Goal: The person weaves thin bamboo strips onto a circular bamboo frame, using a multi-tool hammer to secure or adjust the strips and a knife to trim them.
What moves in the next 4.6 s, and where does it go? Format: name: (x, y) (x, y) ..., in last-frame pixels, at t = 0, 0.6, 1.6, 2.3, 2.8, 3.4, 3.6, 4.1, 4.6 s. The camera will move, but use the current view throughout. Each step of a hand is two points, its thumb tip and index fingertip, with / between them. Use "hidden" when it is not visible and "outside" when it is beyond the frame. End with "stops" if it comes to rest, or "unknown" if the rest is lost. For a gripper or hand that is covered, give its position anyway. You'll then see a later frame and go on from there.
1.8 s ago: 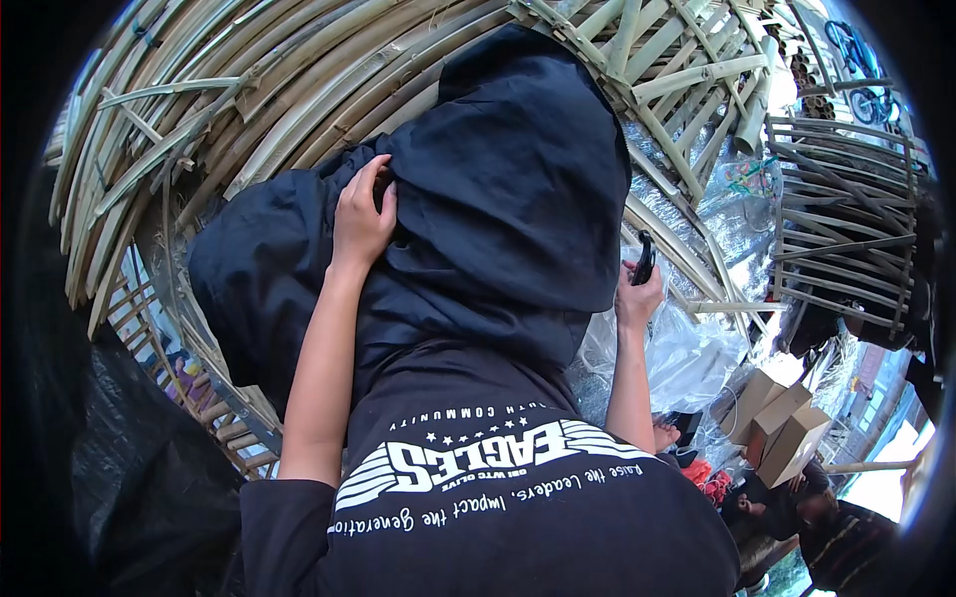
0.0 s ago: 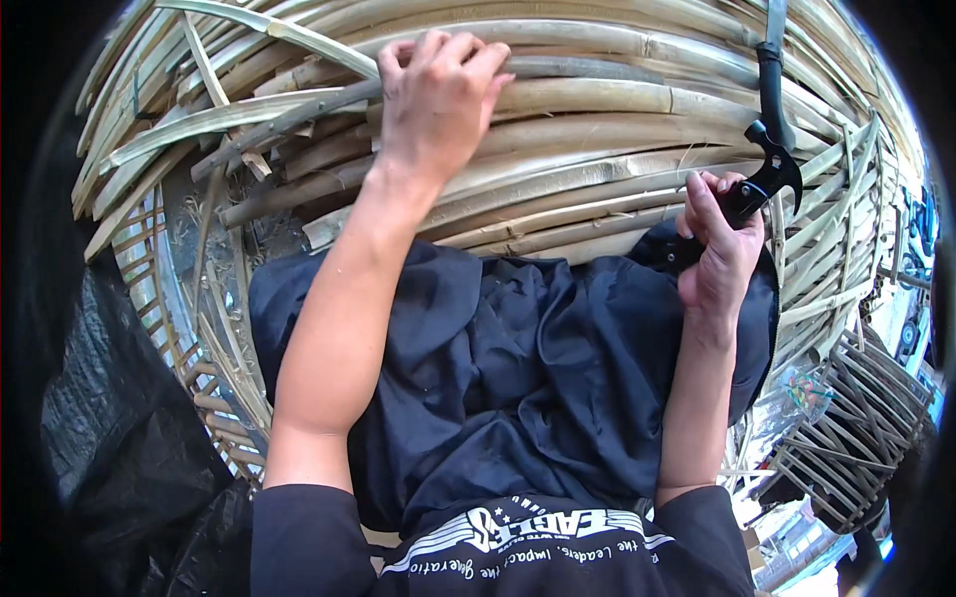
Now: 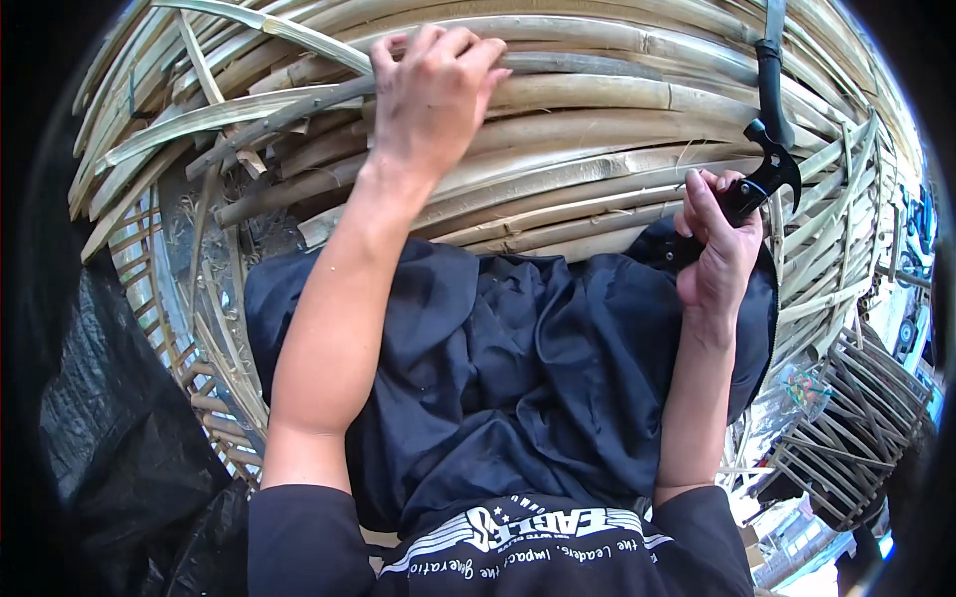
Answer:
black multi-tool hammer: (751, 191) (740, 201) (701, 194) (692, 178) (683, 149) stops
thin grey bamboo strip: (415, 73) (429, 73) (428, 79) (440, 75) stops
left hand: (502, 74)/(502, 49) (497, 75)/(495, 53) (519, 88)/(522, 68) (520, 81)/(519, 68) (520, 110)/(524, 65) (514, 102)/(525, 62) (515, 103)/(528, 59) stops
right hand: (691, 179)/(719, 181) (683, 189)/(710, 190) (647, 193)/(674, 190) (633, 174)/(662, 176) (638, 127)/(665, 139) stops

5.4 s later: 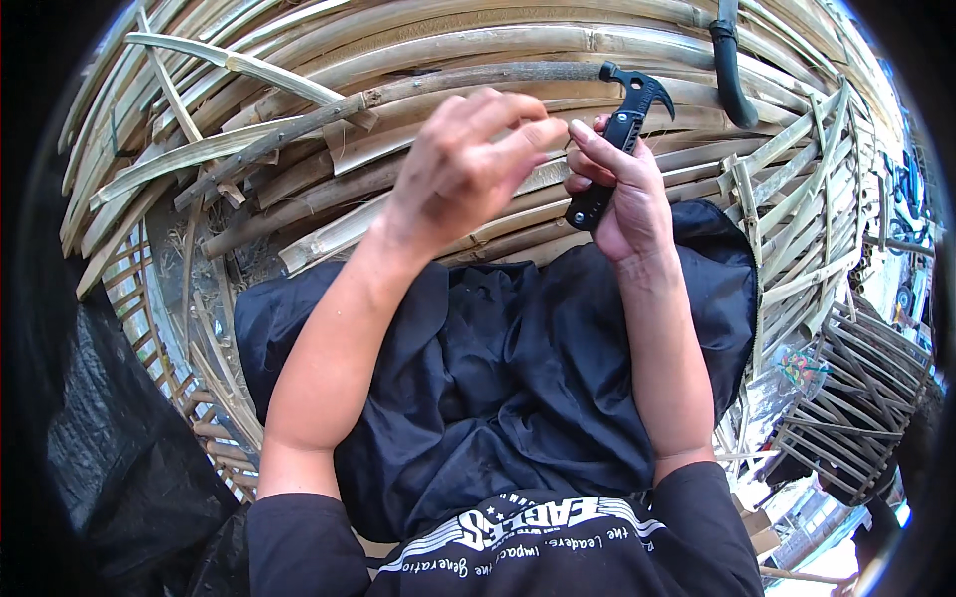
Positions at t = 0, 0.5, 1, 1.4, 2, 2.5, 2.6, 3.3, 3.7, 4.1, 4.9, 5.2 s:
black multi-tool hammer: (620, 137) (598, 143) (597, 141) (598, 140) (596, 143) (593, 144) (594, 143) (595, 145) (594, 144) (595, 145) (596, 141) (592, 127)
small metal nail: (565, 145) (552, 142) (445, 55) (484, 60) (501, 53) (504, 64) (504, 64) (507, 64) stops
left hand: (539, 154)/(555, 131) (537, 158)/(551, 150) (441, 57)/(442, 50) (480, 58)/(483, 41) (493, 52)/(493, 42) (506, 57)/(501, 54) (506, 58)/(501, 55) (507, 58)/(503, 55) (515, 63)/(514, 57) (503, 61)/(501, 59) (505, 66)/(498, 65) (508, 67)/(503, 69)
right hand: (580, 129)/(601, 127) (563, 131)/(576, 130) (590, 109)/(577, 128) (595, 109)/(581, 121) (593, 115)/(576, 126) (591, 119)/(572, 129) (591, 118)/(578, 129) (591, 118)/(581, 131) (591, 118)/(579, 131) (589, 120)/(580, 131) (575, 133)/(581, 132) (576, 151)/(587, 118)

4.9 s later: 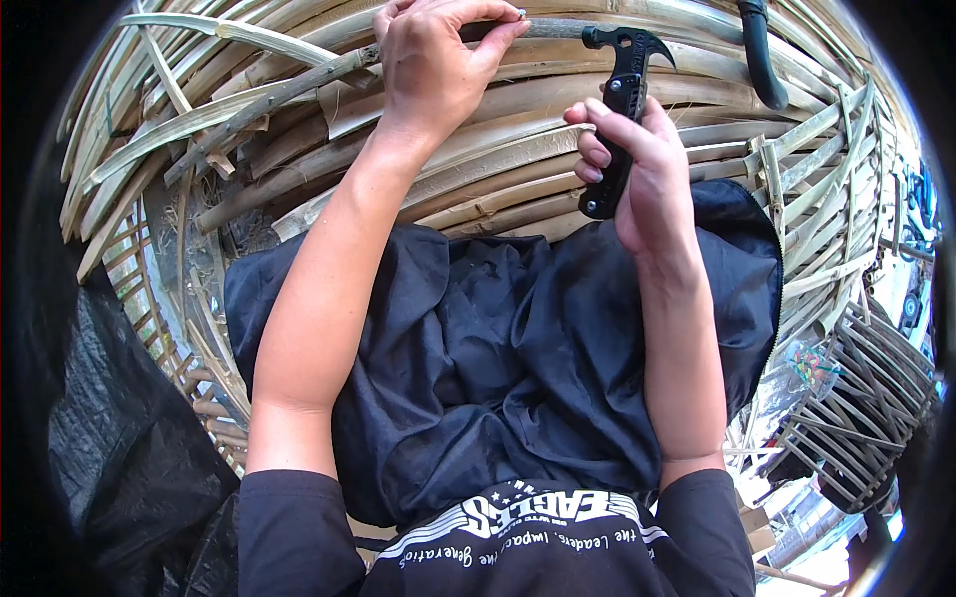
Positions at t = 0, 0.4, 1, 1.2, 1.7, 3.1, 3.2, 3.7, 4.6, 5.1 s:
black multi-tool hammer: (621, 107) (617, 91) (624, 53) (623, 58) (595, 64) (654, 65) (583, 69) (582, 70) (625, 66) (585, 67)
right hand: (598, 96)/(604, 97) (599, 115)/(611, 82) (590, 97)/(620, 36) (590, 94)/(629, 28) (575, 101)/(603, 33) (587, 97)/(622, 42) (581, 98)/(612, 44) (572, 105)/(597, 36) (580, 97)/(603, 36) (585, 98)/(601, 41)

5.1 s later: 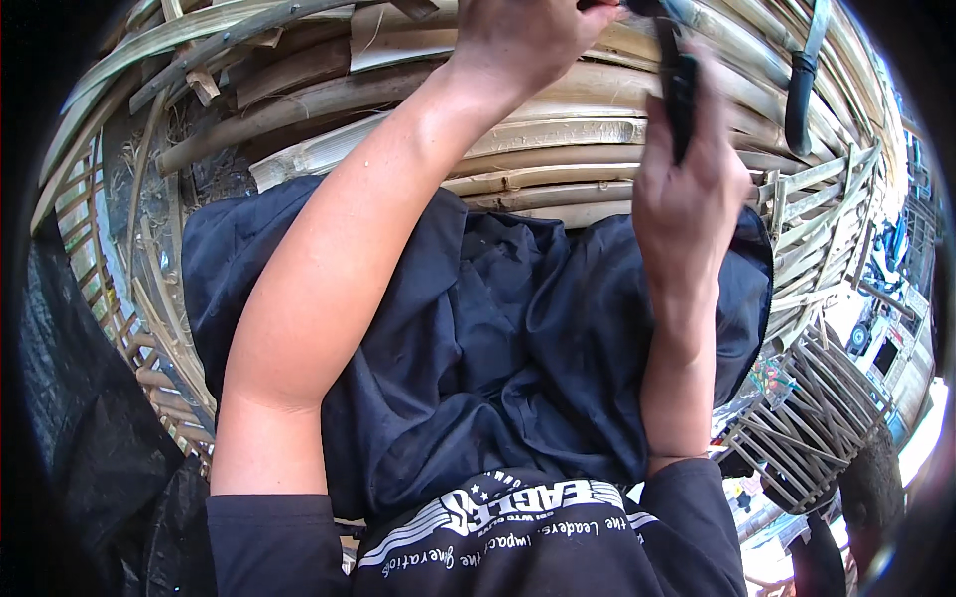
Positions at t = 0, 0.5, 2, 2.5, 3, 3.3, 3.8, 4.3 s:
black multi-tool hammer: (677, 72) (704, 85) (696, 87) (689, 84) (707, 76) (652, 72) (711, 80) (719, 92)
small metal nail: (625, 8) (626, 8) hidden hidden (623, 0) (623, 0) (623, 0) outside
left hand: (625, 2)/(608, 3) (625, 6)/(606, 5) (636, 23)/outside (593, 48)/outside (588, 38)/outside (589, 37)/outside (593, 42)/outside (617, 17)/outside
right hand: (666, 100)/(702, 55) (667, 97)/(710, 62) (665, 97)/(696, 73) (660, 103)/(703, 59) (663, 99)/(725, 53) (635, 97)/(676, 41) (676, 90)/(712, 62) (685, 102)/(729, 74)

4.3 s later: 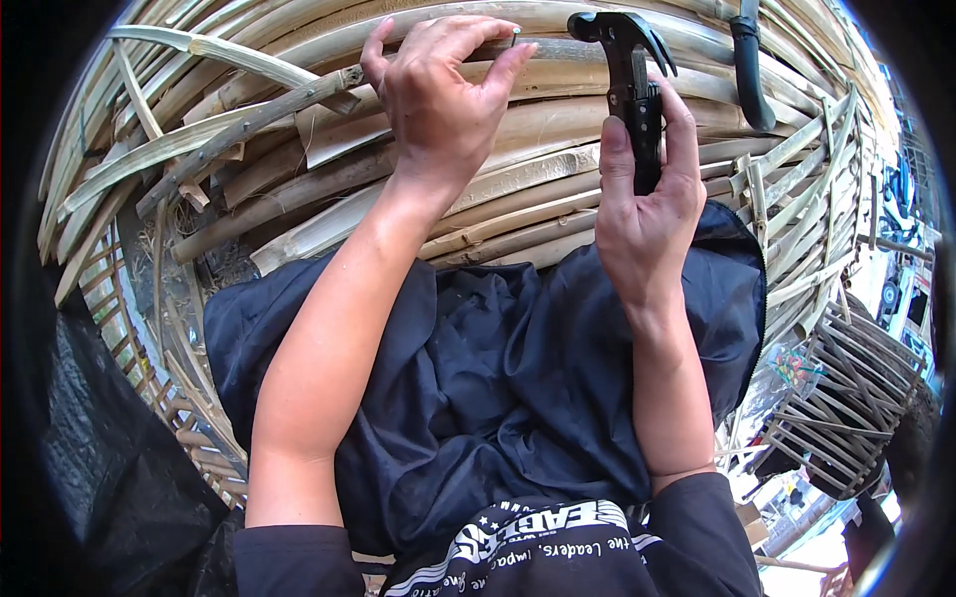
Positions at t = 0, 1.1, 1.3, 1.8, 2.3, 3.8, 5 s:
black multi-tool hammer: (635, 99) (648, 98) (638, 94) (638, 97) (621, 95) (610, 97) (630, 93)
left hand: (527, 53)/(509, 37) (526, 45)/(522, 53) (529, 43)/(521, 50) (530, 45)/(522, 52) (528, 42)/(520, 50) (520, 46)/(514, 50) (515, 45)/(509, 51)
right hand: (603, 122)/(642, 75) (577, 125)/(614, 56) (588, 129)/(631, 67) (596, 127)/(644, 72) (580, 130)/(622, 67) (579, 124)/(610, 89) (596, 110)/(624, 83)

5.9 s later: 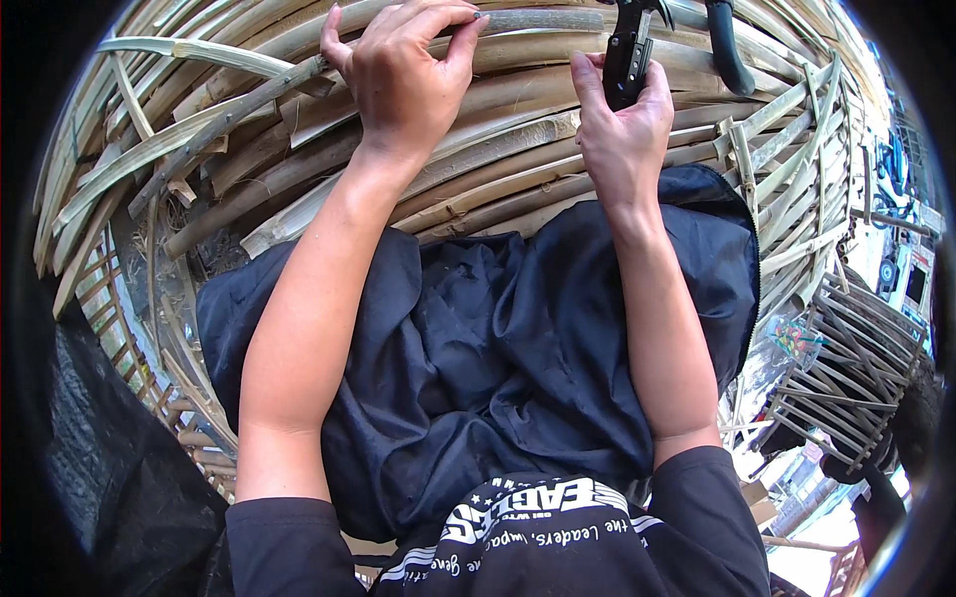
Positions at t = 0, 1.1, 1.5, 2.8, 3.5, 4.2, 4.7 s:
black multi-tool hammer: (627, 48) (645, 51) (648, 50) (544, 70) (554, 78) (572, 75) (557, 71)
left hand: (481, 21)/(475, 20) (479, 36)/(474, 37) (480, 37)/(478, 37) (485, 36)/(479, 40) (485, 32)/(477, 40) (486, 33)/(480, 39) (493, 29)/(487, 38)
right hand: (570, 59)/(593, 70) (592, 39)/(608, 47) (611, 44)/(615, 65) (524, 102)/(554, 65) (524, 108)/(554, 75) (530, 92)/(562, 72) (530, 96)/(558, 69)

